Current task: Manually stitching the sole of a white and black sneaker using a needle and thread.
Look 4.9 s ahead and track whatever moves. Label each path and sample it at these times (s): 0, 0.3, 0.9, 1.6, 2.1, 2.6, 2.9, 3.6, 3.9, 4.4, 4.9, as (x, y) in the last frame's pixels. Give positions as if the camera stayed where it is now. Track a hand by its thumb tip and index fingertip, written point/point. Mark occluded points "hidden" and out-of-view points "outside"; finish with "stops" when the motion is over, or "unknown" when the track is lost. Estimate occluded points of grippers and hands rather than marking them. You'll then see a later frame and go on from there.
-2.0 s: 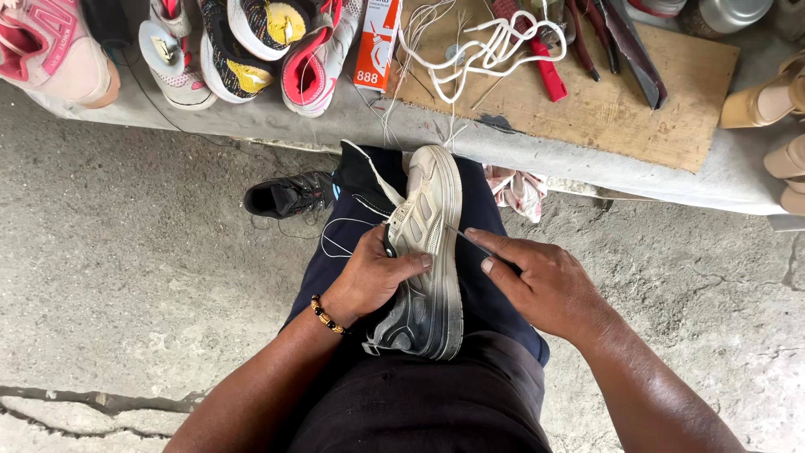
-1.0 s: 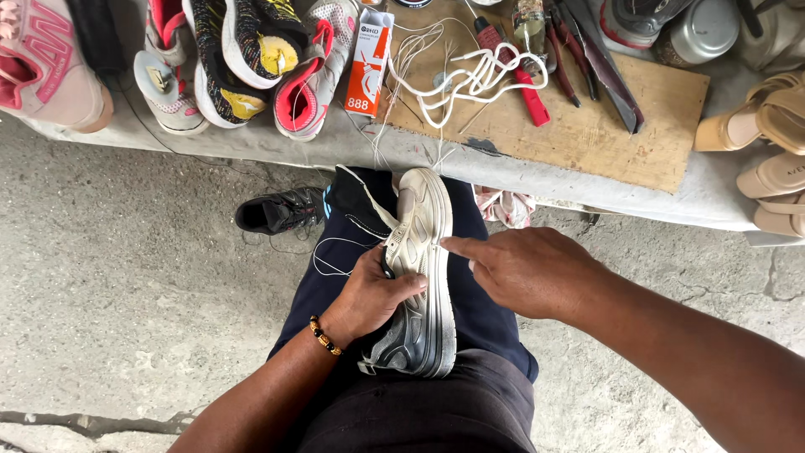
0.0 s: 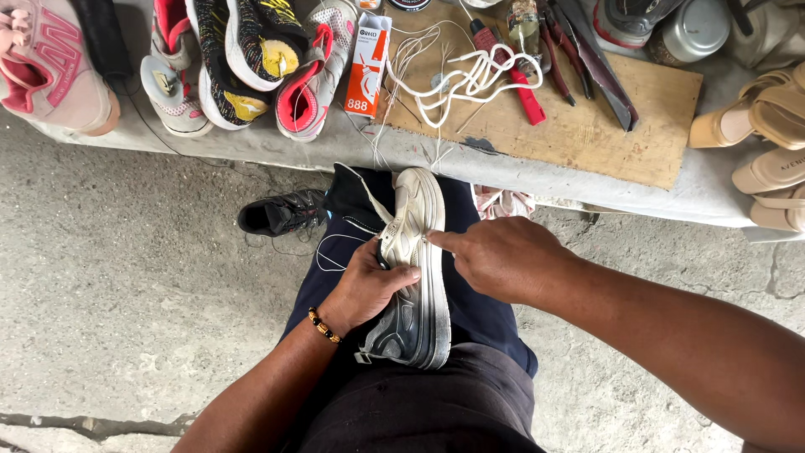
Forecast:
white and black sneaker: (415, 267) (416, 265) (419, 279) (419, 279) (419, 279) (420, 272) (418, 274) (414, 271) (421, 278) (415, 283) (411, 283)
wooden-handled stitching awl: (448, 247) (447, 243) (479, 243) (503, 266) (472, 241) (458, 234) (455, 237) (659, 224) hidden hidden hidden
thin white stitching thread: (321, 252) (321, 252) (396, 246) (439, 256) (366, 224) (362, 226) (360, 224) (464, 224) (472, 201) (487, 224) (488, 252)
left hand: (421, 275)/(416, 258) (424, 274)/(418, 256) (394, 256)/(394, 253) (380, 282)/(386, 276) (366, 265)/(378, 256) (420, 248)/(430, 235) (420, 248)/(427, 241) (417, 254)/(418, 230) (421, 278)/(422, 253) (420, 285)/(422, 265) (380, 319)/(405, 274)
right hand: (463, 250)/(439, 236) (458, 248)/(437, 236) (468, 250)/(461, 209) (497, 269)/(497, 261) (465, 252)/(464, 226) (452, 228)/(461, 232) (444, 231)/(467, 237) (771, 172)/(702, 144) (470, 239)/(470, 198) (574, 219)/(565, 220) (547, 252)/(573, 210)

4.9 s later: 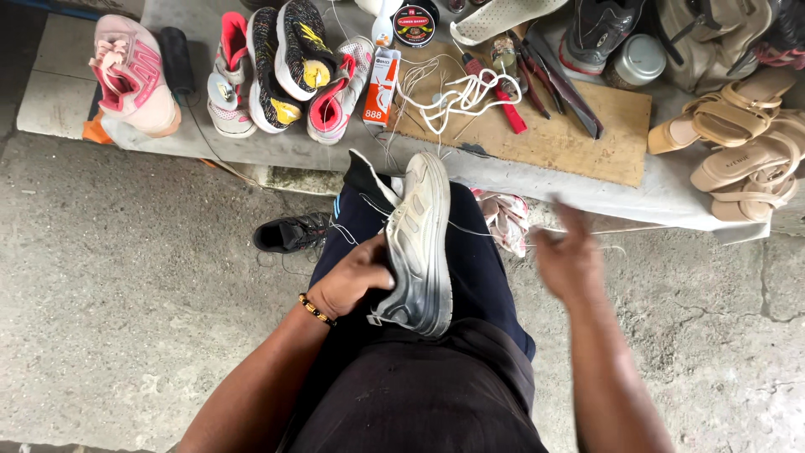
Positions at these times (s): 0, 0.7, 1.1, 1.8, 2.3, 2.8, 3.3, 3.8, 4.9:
white and black sneaker: (419, 245) (409, 261) (442, 292) (407, 146) (347, 171) (403, 163) (412, 253) (418, 250) (419, 260)
thin white stitching thread: (484, 234) (523, 165) (505, 193) (461, 261) (530, 243) (474, 286) (491, 219) (475, 227) (464, 263)
left hand: (391, 283)/(413, 247) (397, 295)/(410, 273) (419, 330)/(441, 315) (411, 200)/(420, 159) (333, 228)/(353, 179) (389, 233)/(392, 189) (418, 255)/(404, 225) (431, 251)/(428, 239) (424, 267)/(427, 265)
right hand: (533, 228)/(553, 195) (633, 76)/(625, 88) (526, 103)/(524, 119) (502, 242)/(493, 255) (548, 266)/(550, 270) (524, 243)/(524, 219) (576, 222)/(568, 226) (526, 258)/(534, 228) (485, 287)/(466, 258)

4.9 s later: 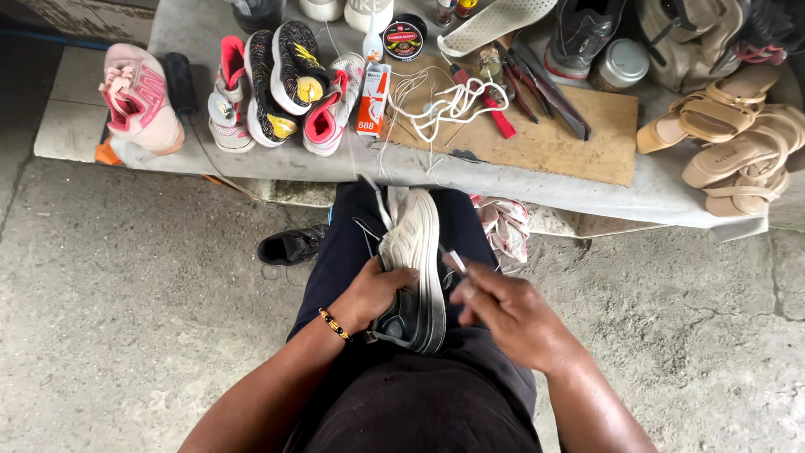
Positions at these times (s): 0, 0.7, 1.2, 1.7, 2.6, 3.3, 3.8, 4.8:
white and black sneaker: (411, 267) (406, 250) (414, 272) stops
wooden-handled stitching awl: (463, 272) (484, 259) (471, 234) (471, 248) (463, 250) stops
thin white stitching thread: (450, 267) (450, 243) (445, 247) (465, 226) stops
left hand: (416, 274)/(420, 272) (412, 264)/(401, 255) (432, 221)/(435, 211) (448, 208)/(450, 213) (452, 215)/(464, 206) (446, 211)/(461, 205) (443, 210)/(461, 202) (441, 213)/(453, 208)
right hand: (471, 288)/(453, 262) (486, 266)/(477, 234) (467, 252)/(467, 210) (458, 258)/(461, 231) (451, 266)/(463, 240) stops

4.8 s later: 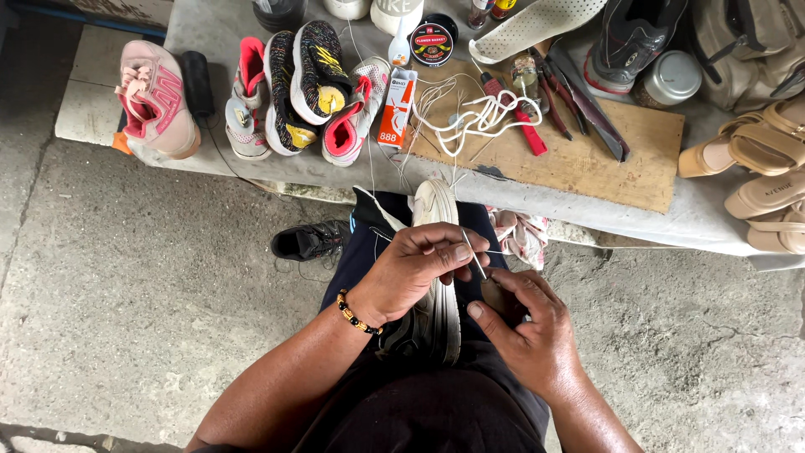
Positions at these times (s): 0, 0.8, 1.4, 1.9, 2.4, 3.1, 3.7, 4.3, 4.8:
wooden-handled stitching awl: (489, 287) (486, 288) (482, 289) (490, 282) (616, 159) (621, 154) (624, 151) hidden hidden
dark folded sandpaper strip: (595, 113) (595, 113) (595, 113) (595, 113) (595, 113) (628, 192) (587, 155) (577, 155) (573, 154)
left hand: (473, 252)/(486, 247) (475, 257)/(478, 252) (474, 250)/(478, 235) (470, 250)/(470, 197) (470, 226)/(471, 179) (577, 194)/(597, 172) (548, 196)/(571, 176) (555, 214)/(561, 182) (554, 201)/(563, 183)
right hand: (475, 307)/(491, 276) (490, 307)/(480, 272) (482, 310)/(473, 275) (490, 300)/(484, 271) (596, 169)/(619, 148) (644, 210)/(631, 203) (608, 153)/(631, 135) (623, 174)/(613, 175) (635, 162)/(636, 168)

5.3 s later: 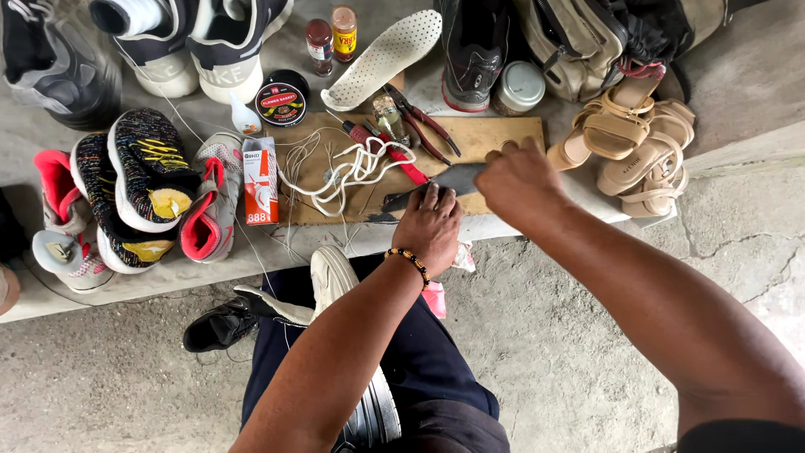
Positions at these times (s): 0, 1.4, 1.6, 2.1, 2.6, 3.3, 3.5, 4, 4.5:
wooden-handled stitching awl: hidden (478, 223) (479, 224) (492, 233) (505, 232) (492, 219) (474, 223) stops
left hand: (450, 228)/(456, 205) (451, 242)/(458, 204) stops
right hand: (493, 184)/(496, 187) (478, 233)/(479, 209) (476, 234)/(478, 210) (487, 242)/(493, 213) (500, 247)/(509, 218) (493, 219)/(492, 196) (478, 233)/(474, 210) stops

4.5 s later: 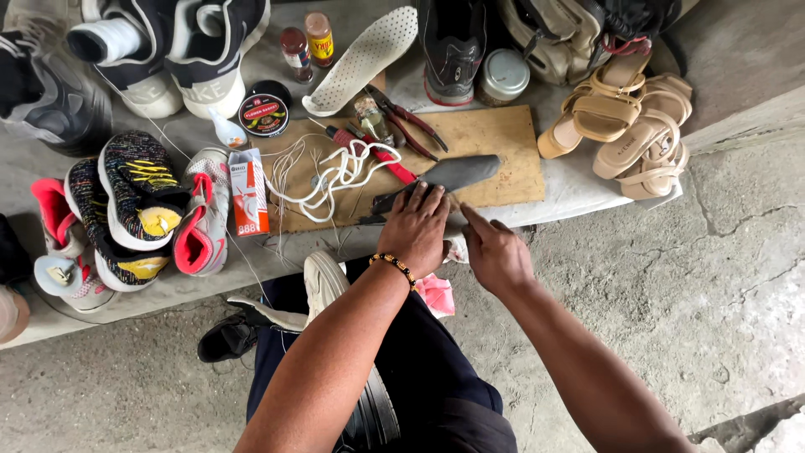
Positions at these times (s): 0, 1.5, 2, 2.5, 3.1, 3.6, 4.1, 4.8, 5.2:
wooden-handled stitching awl: (464, 216) (476, 198) (475, 195) (474, 200) (470, 194) (461, 197) (457, 210) (505, 244) (460, 334)
left hand: (447, 244)/(445, 201) (446, 244)/(447, 201) (447, 244)/(446, 201) (446, 243)/(444, 199) (437, 233)/(443, 207) (434, 234)/(440, 205) (436, 236)/(443, 205) (439, 227)/(442, 208) (403, 217)/(414, 198)
right hand: (470, 229)/(466, 204) (483, 211)/(478, 187) (487, 207)/(479, 181) (482, 213)/(476, 188) (479, 208)/(471, 187) (466, 210)/(455, 191) (470, 223)/(458, 205) (497, 255)/(501, 227) (454, 343)/(451, 326)

